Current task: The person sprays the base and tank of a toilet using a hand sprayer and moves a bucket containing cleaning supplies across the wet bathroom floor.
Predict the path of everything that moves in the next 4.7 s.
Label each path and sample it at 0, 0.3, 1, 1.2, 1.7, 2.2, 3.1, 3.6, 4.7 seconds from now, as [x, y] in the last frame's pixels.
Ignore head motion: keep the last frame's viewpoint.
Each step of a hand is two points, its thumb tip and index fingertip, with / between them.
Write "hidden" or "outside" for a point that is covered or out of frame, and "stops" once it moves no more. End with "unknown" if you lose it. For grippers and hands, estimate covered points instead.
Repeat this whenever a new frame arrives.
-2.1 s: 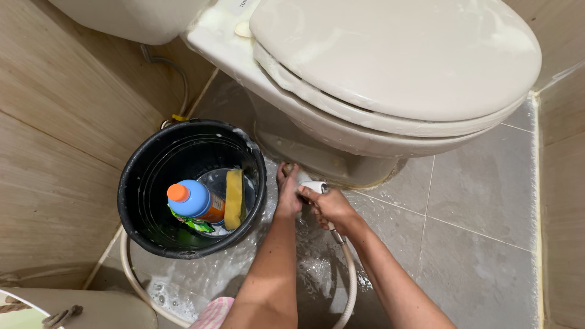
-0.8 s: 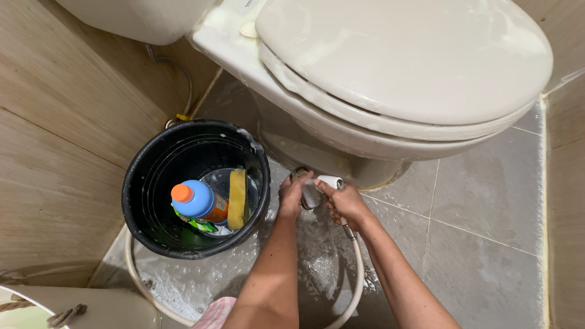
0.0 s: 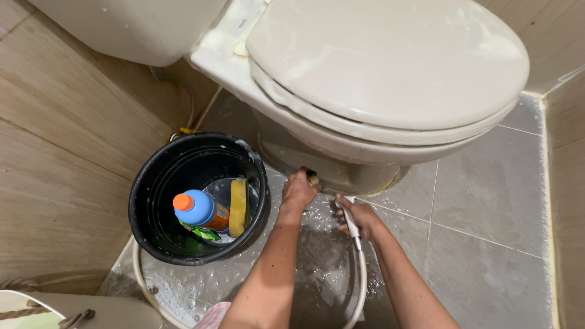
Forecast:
white hand sprayer with hose: [349, 215] [357, 214] [366, 211] stops
black bucket of cleaning supplies: [198, 198] [198, 198] [198, 198] [198, 198] [219, 196] [212, 199] [431, 247] [539, 237] outside
small scrub brush: [311, 180] [313, 182] [321, 180] [260, 169] [230, 172] [225, 190] stops
left hand: [320, 186]/[309, 171] [314, 192]/[308, 183] [292, 151]/[288, 137] [188, 127]/[177, 115] [164, 196]/[155, 181] [159, 196]/[156, 189] [362, 233]/[353, 238] [470, 207]/[454, 201] [492, 207]/[531, 179]
right hand: [338, 196]/[338, 209] [343, 216]/[366, 213] [307, 189]/[331, 168] [255, 180]/[272, 154] [248, 174]/[245, 154] [280, 189]/[289, 178] [489, 236]/[491, 233] outside [521, 198]/[548, 190]

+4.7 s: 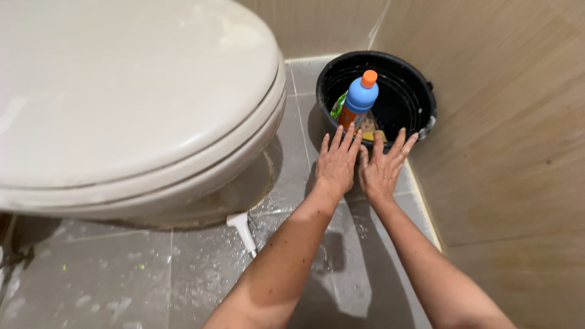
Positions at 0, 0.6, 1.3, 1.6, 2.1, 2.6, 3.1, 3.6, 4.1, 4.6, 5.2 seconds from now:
white hand sprayer with hose: [242, 229] [242, 229] [235, 237] [248, 232] [285, 212] [223, 233] [204, 254] [160, 307] outside hidden hidden
black bucket of cleaning supplies: [376, 103] [369, 85] [391, 80] stops
left hand: [346, 168]/[358, 132] [327, 180]/[342, 136] [162, 293]/[150, 250] [165, 285]/[154, 252] [167, 269]/[158, 249] [165, 269]/[148, 243] [161, 287]/[143, 256] outside/[102, 303] outside unknown
right hand: [361, 150]/[376, 134] [350, 115]/[368, 94] [235, 245]/[251, 228] [249, 228]/[254, 224] [285, 194]/[285, 193] [228, 226]/[240, 234] [214, 253]/[225, 245] [185, 303]/[201, 292] outside unknown

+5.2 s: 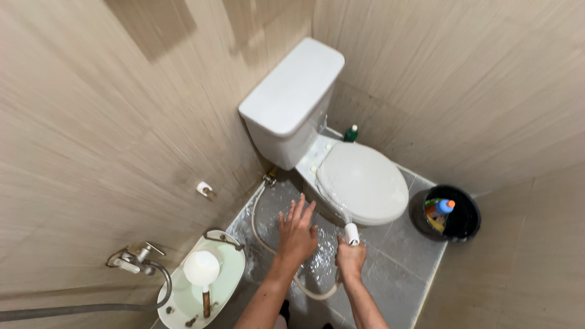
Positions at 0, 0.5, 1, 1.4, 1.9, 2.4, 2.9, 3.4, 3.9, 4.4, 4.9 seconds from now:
white hand sprayer with hose: [352, 236] [339, 232] [347, 212] [350, 192] [366, 169] [373, 166] [379, 194] [412, 215] [371, 213] [358, 213] [345, 215]
left hand: [315, 227]/[312, 202] [299, 228]/[298, 199] [303, 196]/[300, 170] [308, 181]/[301, 157] [315, 174]/[309, 151] [328, 172]/[322, 148] [334, 176]/[330, 152] [340, 182]/[337, 158] [336, 180]/[330, 156] [326, 184]/[320, 159] [305, 194]/[297, 168]
right hand: [339, 236]/[341, 242] [326, 234]/[328, 242] [335, 217]/[336, 226] [340, 198]/[342, 206] [355, 174]/[357, 179] [362, 169]/[363, 176] [368, 197]/[369, 204] [399, 215]/[398, 218] [361, 218]/[361, 225] [349, 220]/[353, 229] [338, 223]/[341, 231]

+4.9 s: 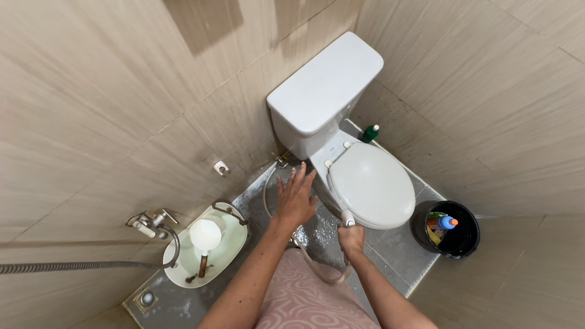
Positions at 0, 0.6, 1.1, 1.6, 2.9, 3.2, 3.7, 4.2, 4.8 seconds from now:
white hand sprayer with hose: [348, 219] [353, 231] [344, 243] [353, 257] [396, 252] [415, 245] [400, 238] [414, 216] [401, 178]
left hand: [314, 199]/[312, 171] [313, 213]/[316, 186] [313, 224]/[317, 197] [315, 236]/[322, 208] [394, 245]/[399, 214] [407, 243]/[411, 212] [415, 234]/[417, 204] [408, 219]/[407, 189] [374, 204]/[368, 176]
right hand: [340, 226]/[341, 234] [344, 234]/[344, 243] [332, 245]/[333, 254] [341, 257]/[341, 264] [384, 251]/[381, 257] [403, 244]/[399, 248] [388, 240]/[389, 247] [401, 217]/[401, 222] [386, 181]/[388, 184]

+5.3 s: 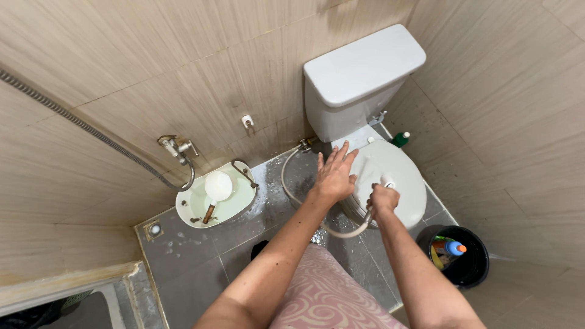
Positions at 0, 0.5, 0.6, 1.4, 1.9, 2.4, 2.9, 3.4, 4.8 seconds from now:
white hand sprayer with hose: [388, 186] [401, 231] [411, 234] [377, 242] [404, 264] [412, 280] [401, 281] [376, 250] [309, 205]
left hand: [353, 178]/[355, 149] [348, 183]/[350, 155] [347, 184]/[349, 156] [346, 191]/[349, 163] [355, 195]/[359, 167] [370, 205]/[373, 177] [367, 205]/[371, 177] [338, 190]/[342, 163] [256, 196]/[260, 172]
right hand: [374, 185]/[373, 191] [387, 229]/[386, 232] [397, 230]/[397, 233] [365, 244]/[364, 249] [393, 260]/[390, 259] [400, 271]/[399, 272] [390, 274]/[389, 274] [362, 248]/[362, 250] [302, 213]/[311, 214]

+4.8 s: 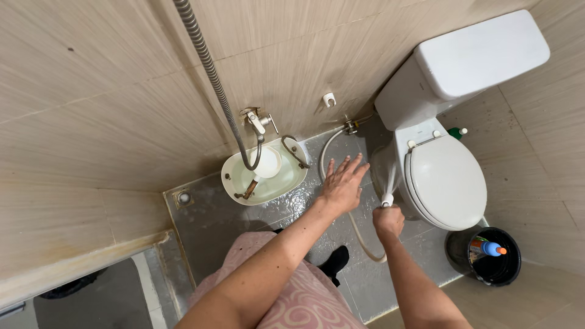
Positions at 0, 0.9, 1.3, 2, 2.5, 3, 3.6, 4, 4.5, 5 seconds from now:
white hand sprayer with hose: [387, 201] [385, 193] [386, 186] [375, 207] [379, 240] [373, 259] [344, 253] [347, 280] [343, 278] [338, 251]
left hand: [357, 190]/[365, 165] [354, 190]/[361, 163] [350, 191]/[358, 165] [352, 197]/[362, 172] [354, 215]/[365, 190] [344, 230]/[361, 207] [306, 229]/[327, 208] [299, 234]/[322, 215] [299, 238]/[322, 219] [299, 235]/[320, 214]
right hand: [379, 209]/[386, 210] [380, 201]/[386, 199] [379, 196]/[387, 195] [364, 210]/[370, 215] [366, 236]/[366, 242] [362, 250]/[360, 253] [334, 243]/[332, 247] [339, 266]/[338, 266] [334, 264]/[333, 264] [326, 241]/[324, 246]

